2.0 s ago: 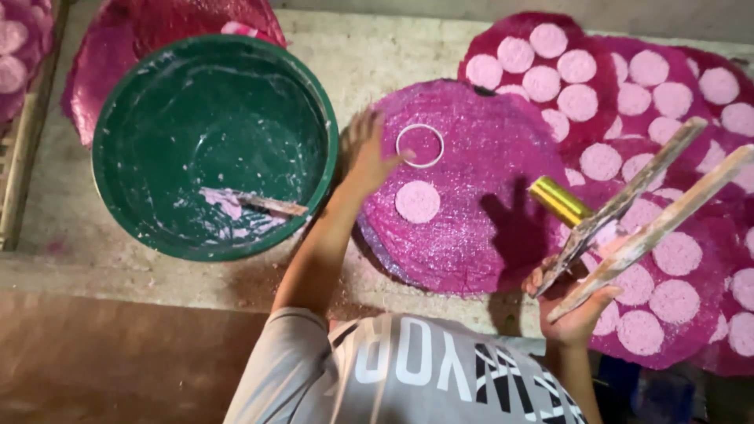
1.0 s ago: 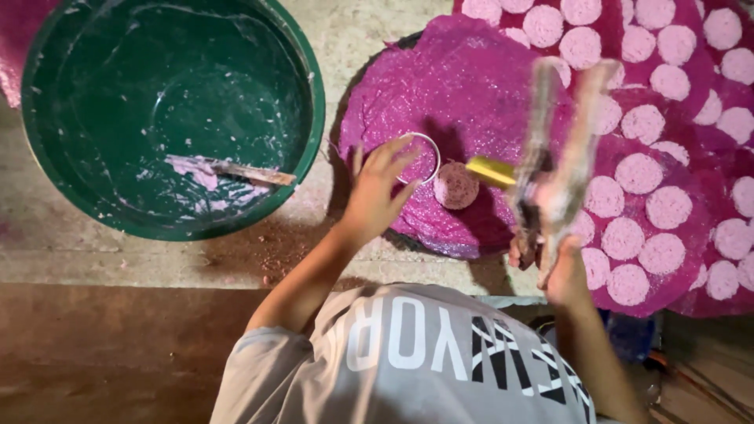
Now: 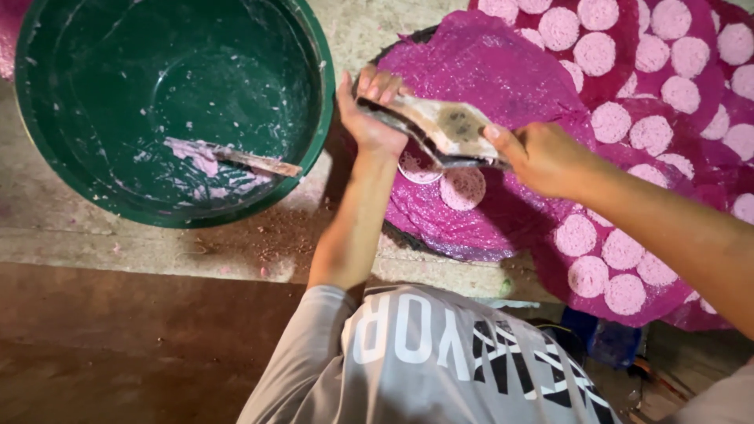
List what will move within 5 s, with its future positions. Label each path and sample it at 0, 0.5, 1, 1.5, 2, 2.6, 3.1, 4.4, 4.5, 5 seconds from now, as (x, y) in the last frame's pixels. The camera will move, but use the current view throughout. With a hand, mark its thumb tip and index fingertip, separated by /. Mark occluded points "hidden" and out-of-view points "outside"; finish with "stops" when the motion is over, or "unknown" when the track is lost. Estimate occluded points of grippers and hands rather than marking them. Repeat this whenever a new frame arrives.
wooden hand press with brass nozzle: (450, 130) (430, 129) (451, 114) (461, 103) (563, 181) (584, 197) (584, 198) (467, 202) (445, 206) (210, 407)
white ring mold: (421, 160) (421, 160) (421, 160) (416, 161) (422, 164) (424, 165) (425, 164) (404, 142) stops
left hand: (342, 72)/(363, 90) (319, 56)/(346, 78) (340, 44)/(363, 63) (377, 102)/(396, 112) (396, 181)/(401, 148) (399, 181)/(410, 144) (405, 170)/(414, 125) (445, 293)/(498, 255) (413, 314)/(460, 269) (240, 332)/(257, 328)
right hand: (486, 131)/(510, 173) (471, 129)/(488, 172) (482, 115)/(498, 154) (503, 118)/(497, 150) (575, 217)/(531, 196) (589, 241)/(545, 216) (587, 247)/(543, 224) (460, 238)/(445, 291) (450, 237)/(425, 297) outside/(226, 370)

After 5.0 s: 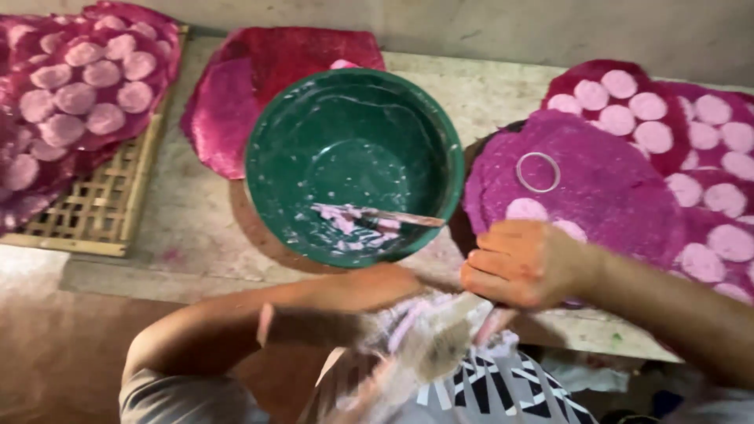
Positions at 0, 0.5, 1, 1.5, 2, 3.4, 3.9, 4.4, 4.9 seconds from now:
wooden hand press with brass nozzle: (418, 339) (378, 354) (368, 232) (370, 229) (373, 236) (252, 192) (265, 188) stops
wooden spatula: (383, 216) (383, 216) (383, 216) hidden hidden (409, 238) (399, 221) (444, 223) (430, 244)
left hand: (419, 303)/(426, 304) (325, 329)/(325, 319) (353, 276)/(370, 260) (349, 273)/(362, 247) (350, 279)/(365, 259) (284, 218)/(275, 203) (298, 215)/(292, 207) (296, 213)/(294, 208) (297, 206)/(296, 201)
right hand: (466, 349)/(461, 279) (469, 374)/(469, 357) (450, 203)/(447, 185) (447, 254)/(417, 268) (416, 258)/(407, 270) (427, 240)/(414, 234) (431, 236)/(411, 216) (451, 249)/(443, 233) (451, 250)/(439, 238)

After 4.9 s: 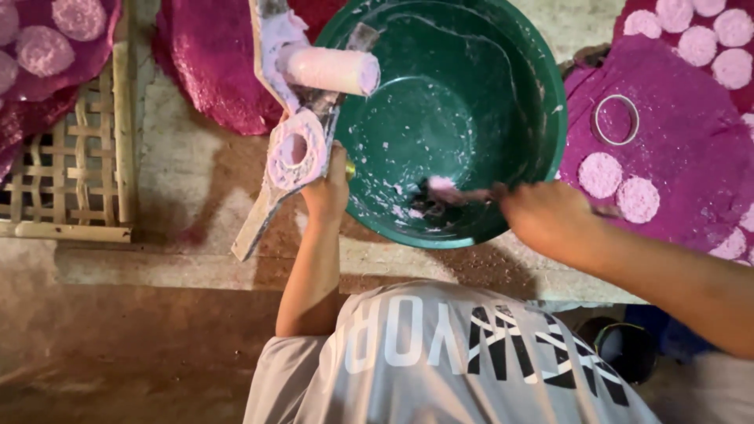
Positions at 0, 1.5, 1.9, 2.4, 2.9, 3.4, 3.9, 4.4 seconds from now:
wooden hand press with brass nozzle: (299, 118) (311, 112) (307, 106) (308, 107) (312, 115) (312, 109) (309, 110) (306, 105)
wooden spatula: (489, 193) (498, 203) (506, 208) (463, 212) (478, 227) (465, 201) (465, 208) (468, 197)
right hand: (520, 203)/(502, 187) (525, 211)/(507, 196) (529, 227)/(486, 211) (516, 236)/(498, 224) (525, 231)/(474, 214) (507, 211)/(467, 195) (510, 220)/(463, 202) (509, 212)/(475, 193)

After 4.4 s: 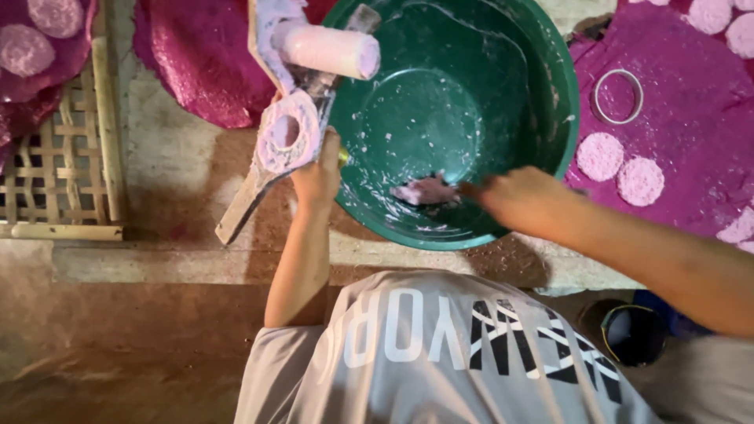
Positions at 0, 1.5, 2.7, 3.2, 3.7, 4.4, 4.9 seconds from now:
wooden hand press with brass nozzle: (292, 101) (401, 131) (307, 37) (354, 79) (389, 124) (355, 122) (355, 118)
wooden spatula: (459, 190) (456, 169) (411, 146) (458, 103) (479, 104) (489, 173) (506, 191)
left hand: (331, 135)/(331, 132) (413, 157)/(401, 86) (345, 62)/outside (371, 105)/(320, 24) (407, 141)/(395, 101) (373, 134)/(361, 85) (348, 105)/(345, 49)
right hand: (503, 203)/(468, 185) (496, 178)/(458, 143) (431, 183)/(424, 152) (496, 141)/(490, 105) (508, 118)/(491, 96) (545, 204)/(533, 173) (585, 226)/(549, 169)

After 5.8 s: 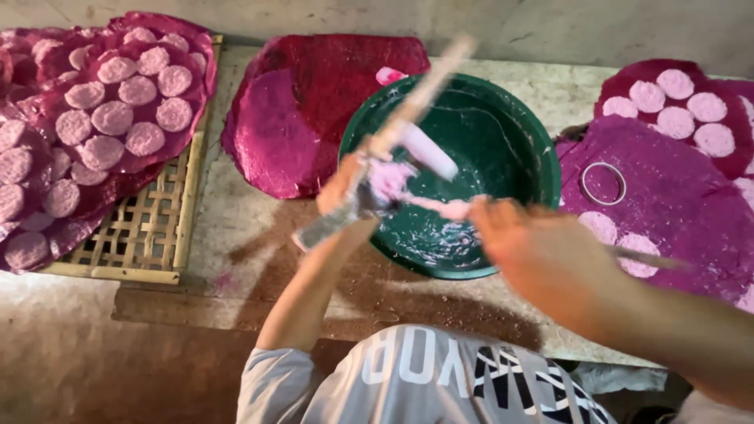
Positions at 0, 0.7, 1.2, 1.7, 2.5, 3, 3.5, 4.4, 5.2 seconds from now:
wooden hand press with brass nozzle: (379, 171) (371, 148) (392, 150) (370, 180) (401, 182) (616, 290) (641, 291) (697, 271) (670, 256)
white ring mold: (603, 183) (603, 183) (603, 183) (603, 183) (603, 183) (603, 183) (603, 183) (603, 183) (561, 202)
wooden spatula: (465, 211) (436, 180) (448, 182) (505, 122) (447, 158) (422, 173) stops
round stack of magenta plastic sheets: (654, 212) (654, 212) (654, 212) (654, 212) (654, 212) (654, 212) (654, 212) (604, 200) (606, 204)
left hand: (396, 175)/(372, 128) (391, 159)/(358, 122) (389, 171)/(364, 120) (338, 237)/(361, 201) (403, 240)/(414, 215) (548, 299)/(568, 267) (608, 320)/(634, 277) (500, 172)/(478, 151) (537, 246)/(546, 219)
right hand: (513, 238)/(486, 205) (458, 211)/(452, 190) (471, 206)/(465, 187) (541, 148)/(535, 121) (475, 212)/(473, 159) (731, 349)/(744, 279) (731, 358)/(668, 271) (682, 338)/(654, 305) (676, 321)/(641, 288)

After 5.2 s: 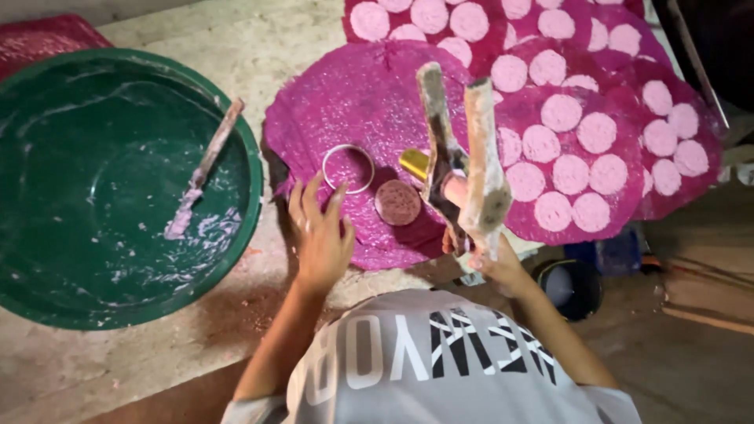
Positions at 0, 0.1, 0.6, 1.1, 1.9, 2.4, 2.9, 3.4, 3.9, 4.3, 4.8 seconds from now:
wooden hand press with brass nozzle: (462, 191) (458, 192) (461, 186) (432, 192) (466, 158) (406, 189) (422, 177) (384, 172) (399, 162) (381, 175) (389, 159)
white ring mold: (348, 168) (346, 171) (359, 180) (373, 202) stops
green plastic basin: (112, 188) (112, 188) (112, 188) (112, 188) (41, 209) (14, 224) stops
left hand: (346, 221)/(343, 190) (348, 209)/(346, 189) (363, 197)/(336, 147) (278, 148)/(332, 128) (178, 290)/(177, 283) (239, 173)/(296, 119) (300, 146)/(313, 122) (251, 137)/(275, 136) (287, 120)/(306, 122) (258, 121)/(284, 127) (263, 104)/(292, 112)
right hand: (475, 263)/(451, 227) (477, 263)/(451, 229) (486, 250)/(452, 230) (489, 195)/(455, 229) (519, 210)/(445, 213) (464, 181)/(432, 221) (469, 157)/(459, 200) (431, 169)/(453, 211) (438, 161)/(464, 200) (421, 175)/(439, 213) (425, 160)/(444, 196)

